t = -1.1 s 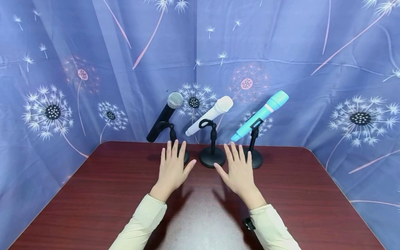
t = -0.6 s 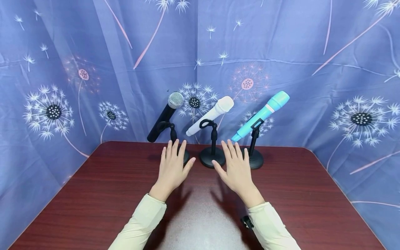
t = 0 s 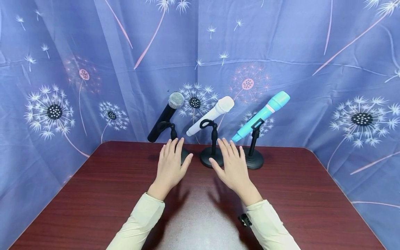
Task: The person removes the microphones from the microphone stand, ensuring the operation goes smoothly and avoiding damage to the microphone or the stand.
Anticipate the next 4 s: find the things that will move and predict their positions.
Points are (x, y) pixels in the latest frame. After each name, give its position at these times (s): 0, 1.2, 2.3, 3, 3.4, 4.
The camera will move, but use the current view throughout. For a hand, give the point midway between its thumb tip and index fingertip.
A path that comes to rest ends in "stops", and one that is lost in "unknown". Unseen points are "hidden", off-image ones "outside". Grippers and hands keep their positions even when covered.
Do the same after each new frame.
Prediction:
left hand: (189, 147) (181, 137) (174, 129) (171, 124) (169, 121) (168, 114)
right hand: (217, 150) (205, 146) (195, 138) (190, 135) (186, 133) (183, 130)

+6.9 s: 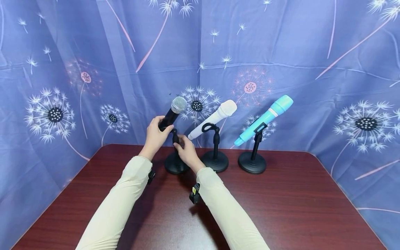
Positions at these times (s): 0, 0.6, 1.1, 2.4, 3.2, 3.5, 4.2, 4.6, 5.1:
black microphone with silver head: (168, 121) (168, 122) (167, 122) (171, 133) (174, 135) (173, 134) (171, 132) (170, 132) (159, 133)
black microphone stand with ring clip: (176, 149) (177, 150) (179, 153) (182, 165) (185, 168) (185, 167) stops
left hand: (171, 121) (172, 122) (173, 123) (178, 128) (182, 132) (180, 131) (178, 129) (176, 128) (163, 127)
right hand: (177, 139) (177, 140) (177, 142) (181, 153) (184, 156) stops

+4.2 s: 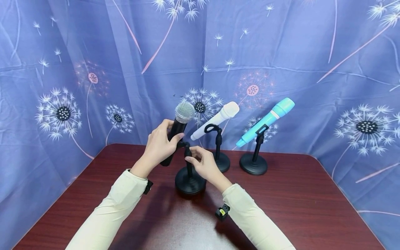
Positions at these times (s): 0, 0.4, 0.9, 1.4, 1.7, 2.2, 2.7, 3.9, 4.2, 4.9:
black microphone with silver head: (176, 132) (175, 131) (164, 132) (159, 143) (156, 150) (154, 160) (154, 172) (157, 191) (157, 195) (158, 203)
black microphone stand with ring clip: (189, 165) (188, 164) (190, 164) (189, 163) (188, 161) (186, 158) (184, 155) (180, 152) stops
left hand: (182, 129) (180, 128) (168, 127) (161, 133) (158, 138) (157, 148) (159, 160) (163, 176) (164, 180) (166, 188)
right hand: (188, 154) (188, 154) (189, 154) (189, 152) (188, 150) (187, 146) (185, 143) (181, 141) stops

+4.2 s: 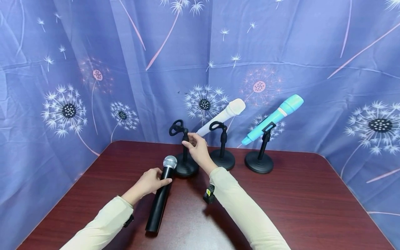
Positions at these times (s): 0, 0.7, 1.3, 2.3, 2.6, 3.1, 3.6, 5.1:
black microphone with silver head: (162, 193) (162, 201) (162, 203) (162, 204) stops
left hand: (169, 178) (170, 185) (171, 189) (171, 191) (171, 191) (170, 191) (171, 189) (186, 152)
right hand: (186, 138) (184, 137) (182, 137) (178, 138) (178, 138) (182, 142) (192, 145) (230, 138)

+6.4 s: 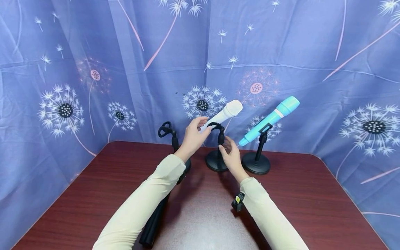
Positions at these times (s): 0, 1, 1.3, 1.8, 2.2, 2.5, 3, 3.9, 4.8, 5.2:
white microphone: (218, 119) (218, 119) (218, 119) (217, 120) (216, 121) (214, 122) (210, 124) (202, 128) (200, 130) (199, 130)
black microphone stand with ring clip: (221, 147) (221, 146) (221, 146) (220, 147) (219, 148) (217, 150) (215, 154) (208, 159) stops
left hand: (212, 122) (222, 118) (222, 118) (221, 119) (221, 120) (219, 121) (216, 123) (208, 127) (205, 130) (203, 129)
right hand: (225, 141) (222, 139) (221, 139) (220, 140) (219, 142) (218, 143) (216, 145) (207, 151) stops

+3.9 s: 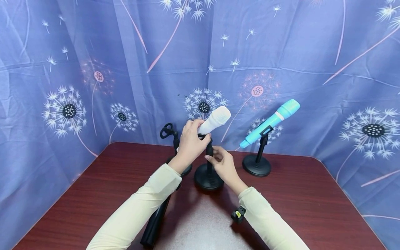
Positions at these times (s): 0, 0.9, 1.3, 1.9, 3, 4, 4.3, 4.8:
white microphone: (204, 129) (202, 131) (201, 131) (196, 132) (190, 149) (186, 170) (185, 178) (184, 190)
left hand: (210, 129) (207, 132) (205, 130) (201, 129) (193, 140) (190, 158) (190, 166) (189, 177)

